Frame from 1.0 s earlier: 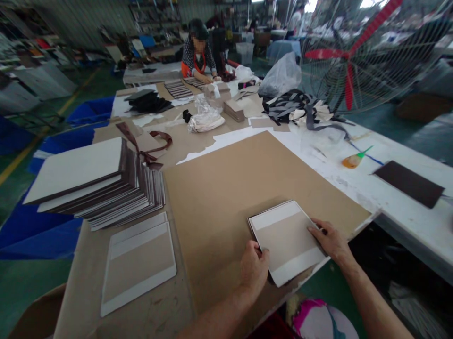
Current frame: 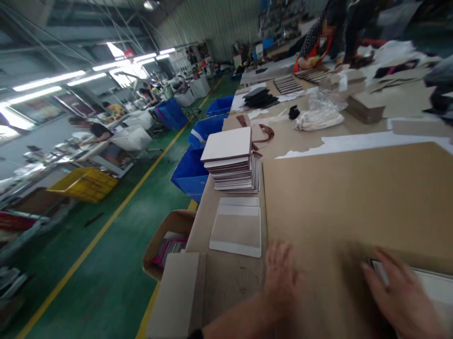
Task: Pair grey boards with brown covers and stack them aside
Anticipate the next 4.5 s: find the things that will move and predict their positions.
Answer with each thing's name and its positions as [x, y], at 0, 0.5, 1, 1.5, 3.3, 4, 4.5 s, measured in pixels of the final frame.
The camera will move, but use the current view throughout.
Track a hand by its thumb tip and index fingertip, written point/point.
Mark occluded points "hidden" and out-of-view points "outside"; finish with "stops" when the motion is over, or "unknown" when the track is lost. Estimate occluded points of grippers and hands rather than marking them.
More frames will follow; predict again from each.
brown-backed cover panel with grey board: [236, 231] [235, 229] [223, 227] [255, 233] [436, 312] stops
white-edged cover panel with grey board: [239, 202] [239, 202] [239, 202] [239, 202] [239, 202] [230, 217] [345, 287]
left hand: [296, 272]/[289, 246] [225, 237]/[216, 228] [235, 240]/[216, 220] [245, 253]/[240, 239] [257, 236]/[250, 224] [218, 216]/[214, 212] [307, 291]/[299, 266]
right hand: [342, 266]/[340, 248] [251, 236]/[257, 227] [234, 240]/[235, 241] [284, 298]/[292, 252] [325, 255]/[319, 246] [250, 212]/[256, 211] [399, 290]/[410, 278]

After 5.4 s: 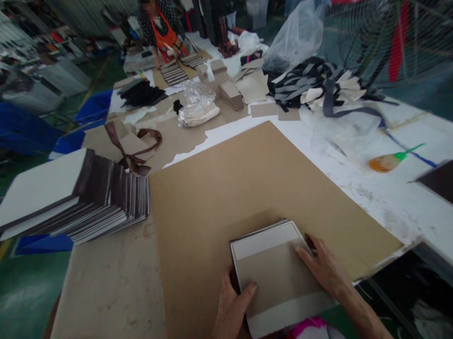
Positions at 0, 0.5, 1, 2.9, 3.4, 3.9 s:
white-edged cover panel with grey board: [282, 277] [281, 280] [253, 267] hidden hidden outside
stack of brown covers and boards: [279, 275] [279, 280] [255, 243] [240, 237] [258, 230] [413, 198]
left hand: [249, 283]/[235, 268] [255, 278]/[246, 264] [234, 276]/[225, 247] unknown
right hand: [299, 247]/[302, 238] [292, 244]/[292, 236] [287, 247]/[289, 216] [267, 276]/[285, 219] [271, 271]/[279, 223] outside

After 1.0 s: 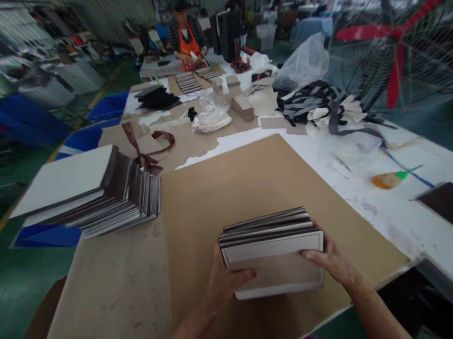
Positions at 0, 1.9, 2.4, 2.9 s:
white-edged cover panel with grey board: [275, 266] hidden hidden outside
stack of brown covers and boards: [270, 247] [265, 251] [290, 236] outside
right hand: [305, 250]/[303, 223] [284, 279]/[300, 225] [289, 273]/[295, 228] outside

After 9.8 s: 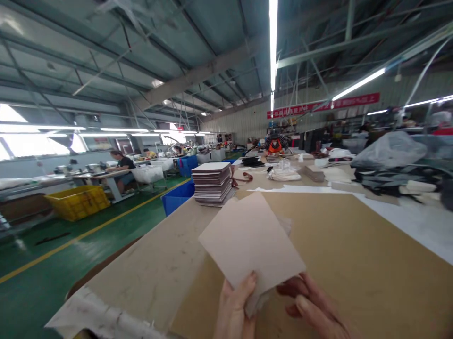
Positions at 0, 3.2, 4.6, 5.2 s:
bunch of plain grey board sheets: [251, 247] [330, 308] [329, 294] [324, 295]
left hand: [252, 279]/[243, 262] [285, 283]/[277, 303] [284, 275]/[280, 278] [278, 275]/[273, 271]

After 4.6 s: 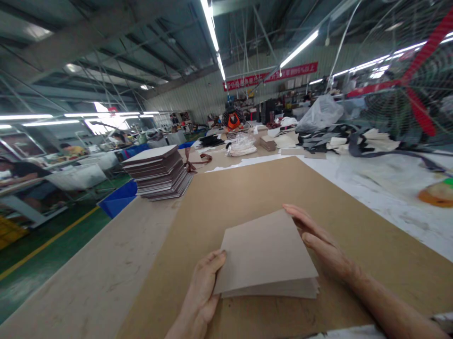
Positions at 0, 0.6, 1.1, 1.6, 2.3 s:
bunch of plain grey board sheets: [268, 256] [262, 260] [262, 265] stops
right hand: [303, 233]/[288, 212] [275, 241]/[267, 210] [264, 236]/[263, 213] [260, 236]/[259, 209] [260, 240]/[255, 212]

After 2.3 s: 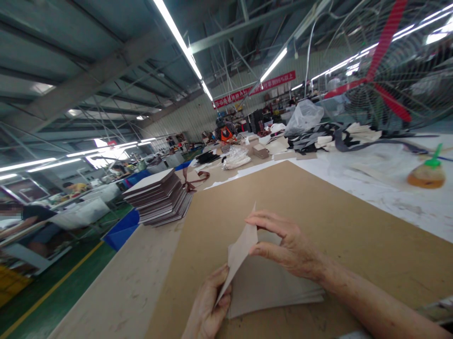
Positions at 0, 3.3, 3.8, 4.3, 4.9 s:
bunch of plain grey board sheets: [262, 276] [266, 268] [277, 282] [273, 281] [270, 281]
right hand: [252, 250]/[246, 224] [316, 264]/[332, 256] [290, 247]/[289, 241] [291, 239]/[293, 238] [262, 314]/[252, 283]

